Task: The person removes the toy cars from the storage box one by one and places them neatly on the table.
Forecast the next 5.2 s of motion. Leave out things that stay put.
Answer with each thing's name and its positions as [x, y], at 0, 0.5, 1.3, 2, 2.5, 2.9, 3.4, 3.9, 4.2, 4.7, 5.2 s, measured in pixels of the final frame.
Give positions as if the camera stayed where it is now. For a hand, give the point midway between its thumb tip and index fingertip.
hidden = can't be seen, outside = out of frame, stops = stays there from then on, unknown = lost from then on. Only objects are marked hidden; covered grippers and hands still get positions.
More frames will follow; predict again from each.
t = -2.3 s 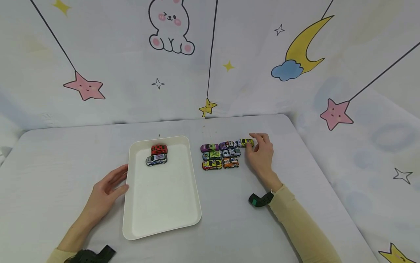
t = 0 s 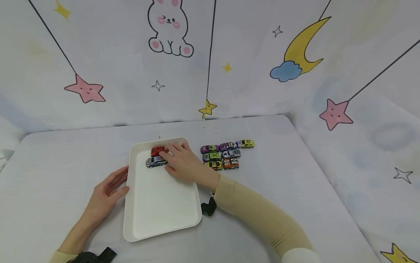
silver toy car: [157, 161] [158, 163] [160, 163] [161, 161] [162, 161] [162, 157] [166, 150] [184, 152] [195, 153] [225, 150] [240, 150]
right hand: [162, 160] [165, 162] [166, 163] [167, 161] [167, 160] [169, 158] [174, 151] [192, 154] [204, 154] [234, 152] [250, 151]

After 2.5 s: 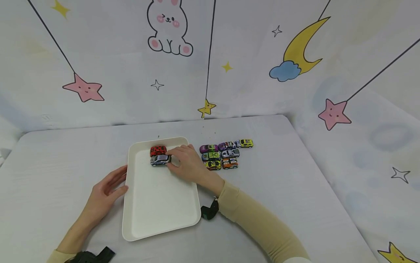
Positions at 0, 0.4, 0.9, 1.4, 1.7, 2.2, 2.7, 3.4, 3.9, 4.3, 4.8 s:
silver toy car: [161, 160] [161, 157] [165, 150] [184, 152] [194, 152] [224, 150] [239, 150] [248, 149] stops
right hand: [167, 160] [168, 158] [173, 151] [192, 153] [203, 153] [233, 151] [249, 151] [257, 150] stops

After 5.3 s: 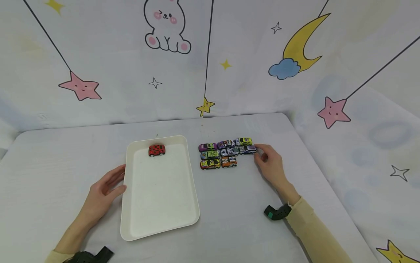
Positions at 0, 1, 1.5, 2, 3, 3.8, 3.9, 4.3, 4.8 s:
red toy car: [157, 150] [157, 150] [157, 150] [157, 150] [142, 154] [142, 155] [142, 155] [142, 159] [157, 158]
right hand: [257, 150] [236, 156] [181, 166] [160, 157] [153, 160] [145, 155] [144, 155] [146, 158] [159, 157]

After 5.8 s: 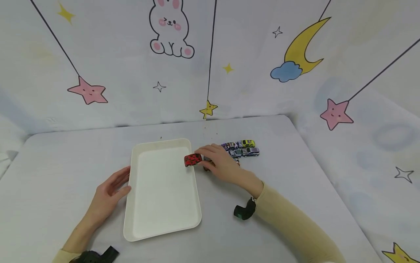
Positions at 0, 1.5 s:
red toy car: [193, 159] [251, 163]
right hand: [198, 159] [257, 162]

